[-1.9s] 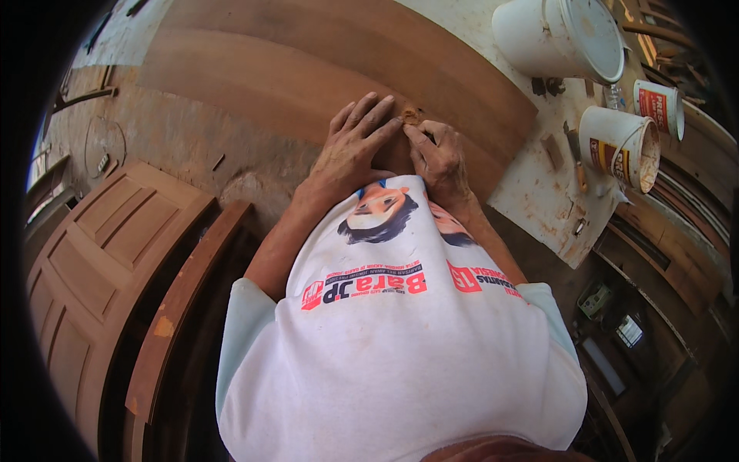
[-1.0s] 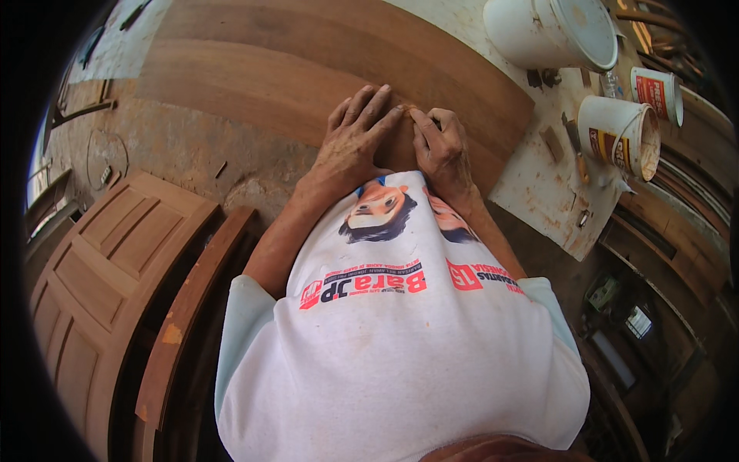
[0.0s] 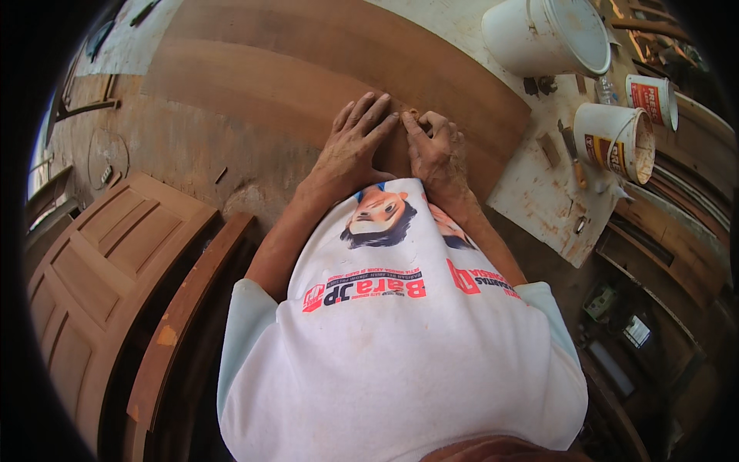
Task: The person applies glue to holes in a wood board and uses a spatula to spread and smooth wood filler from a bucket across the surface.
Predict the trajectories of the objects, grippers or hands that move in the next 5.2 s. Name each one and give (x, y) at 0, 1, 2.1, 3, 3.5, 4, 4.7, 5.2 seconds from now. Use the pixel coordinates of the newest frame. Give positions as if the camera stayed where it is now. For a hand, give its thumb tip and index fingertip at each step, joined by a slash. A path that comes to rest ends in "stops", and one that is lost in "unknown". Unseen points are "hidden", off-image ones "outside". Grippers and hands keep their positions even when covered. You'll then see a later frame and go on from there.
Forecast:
putty knife with yellow handle: (574, 158) (574, 158) (574, 150) (506, 216) (453, 249) (497, 217) (540, 241) (520, 237)
left hand: (389, 177)/(396, 114) (391, 179)/(395, 111) (385, 178)/(393, 109) (370, 177)/(378, 106) (365, 160)/(380, 95) (375, 160)/(393, 92) (369, 161)/(381, 94) (366, 164)/(378, 96)
right hand: (408, 138)/(406, 115) (405, 145)/(415, 111) (567, 170)/(580, 161) (504, 219)/(491, 223) (451, 250)/(443, 257) (477, 235)/(488, 223) (531, 242)/(517, 237) (503, 245)/(514, 235)

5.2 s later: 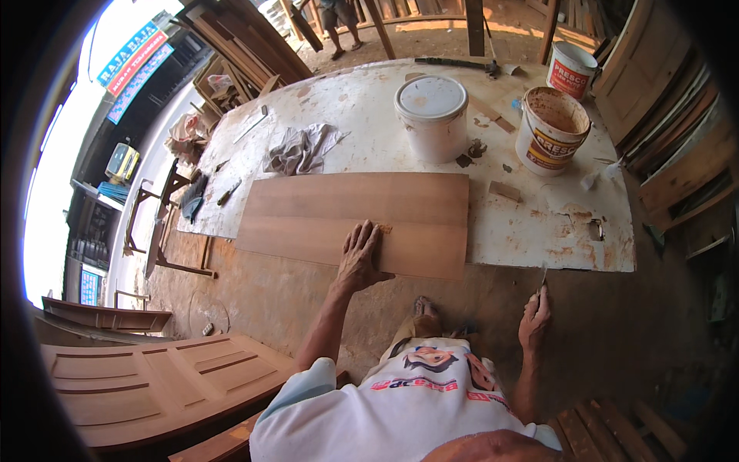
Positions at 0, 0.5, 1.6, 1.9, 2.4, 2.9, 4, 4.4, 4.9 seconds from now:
putty knife with yellow handle: (543, 281) (519, 314) (423, 238) (417, 235) (408, 234) (418, 218) (445, 204) stops
left hand: (389, 277)/(375, 226) (393, 273)/(374, 222) (405, 260)/(383, 229) unknown
right hand: (533, 298)/(542, 284) (517, 323)/(522, 306) (444, 250)/(428, 238) (438, 244)/(422, 234) (428, 244)/(411, 233) (434, 230)/(424, 219) (454, 218)/(450, 206) (479, 213)/(485, 203) (592, 185)/(602, 188)

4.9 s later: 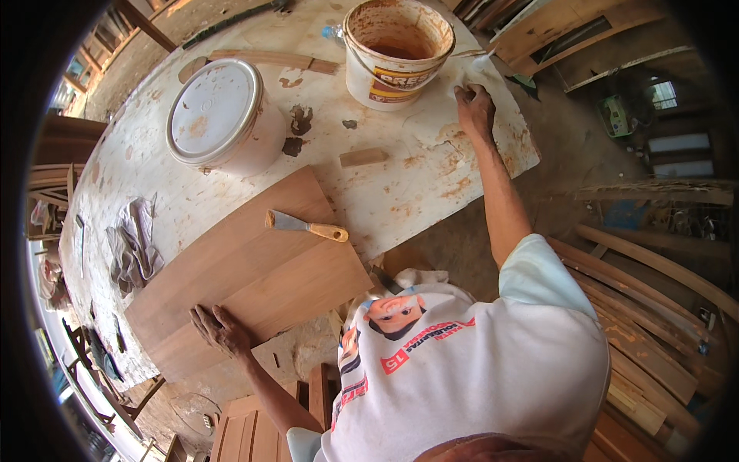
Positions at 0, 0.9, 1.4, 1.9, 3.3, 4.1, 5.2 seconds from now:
small white glue bottle: (480, 64) (497, 91) (331, 239) (312, 264) (298, 266) stops
right hand: (457, 88)/(469, 85) (490, 87)/(492, 90) (338, 245)/(330, 231) (322, 265)/(311, 255) (301, 269)/(301, 260) stops

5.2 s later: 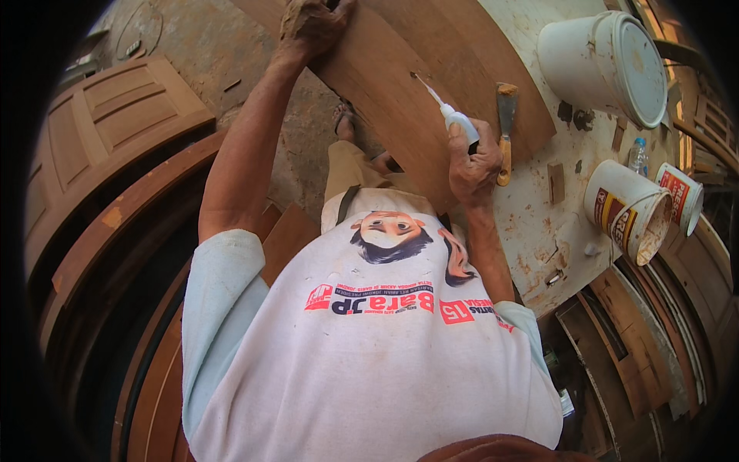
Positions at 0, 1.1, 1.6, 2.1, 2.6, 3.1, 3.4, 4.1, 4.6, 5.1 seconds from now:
small white glue bottle: (460, 126) (469, 126) (468, 126) (468, 127) (470, 128) (471, 126) (468, 120) (524, 170) (546, 201) (549, 197)
right hand: (453, 126)/(457, 124) (462, 126)/(464, 123) (464, 127)/(466, 124) (464, 126)/(465, 123) (466, 130)/(465, 125) (463, 131)/(467, 118) (462, 126)/(470, 114) (513, 166)/(530, 167) (536, 195)/(542, 204) (510, 175)/(529, 176)

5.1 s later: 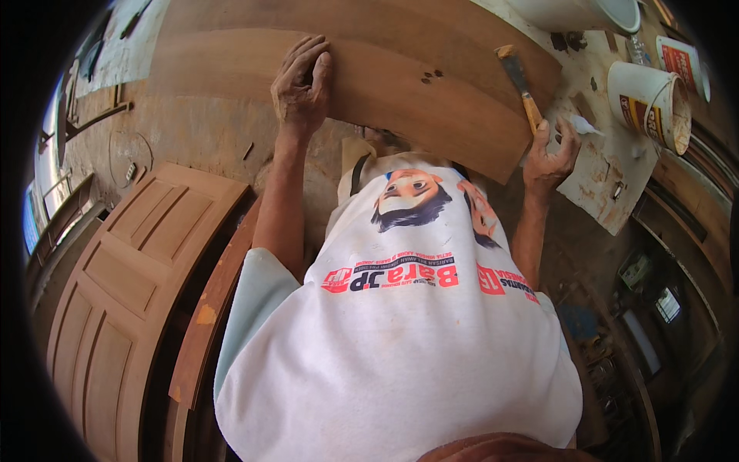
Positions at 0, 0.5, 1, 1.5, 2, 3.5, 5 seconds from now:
flat wooden board: (360, 60) (360, 60) (360, 60) (360, 60) (345, 78) outside (375, 14)
putty knife with yellow handle: (524, 91) (526, 96) (538, 115) (560, 205) (572, 209) (561, 270) (565, 259)
left hand: (328, 56)/(325, 42) (323, 103)/(342, 62) (294, 89)/(332, 54) (273, 106)/(316, 73) (269, 115)/(312, 80) unknown
right hand: (543, 124)/(559, 117) (528, 112)/(537, 103) (535, 125)/(544, 114) (545, 207)/(556, 201) (558, 216)/(568, 211) (536, 270)/(547, 271) (540, 260)/(551, 258)

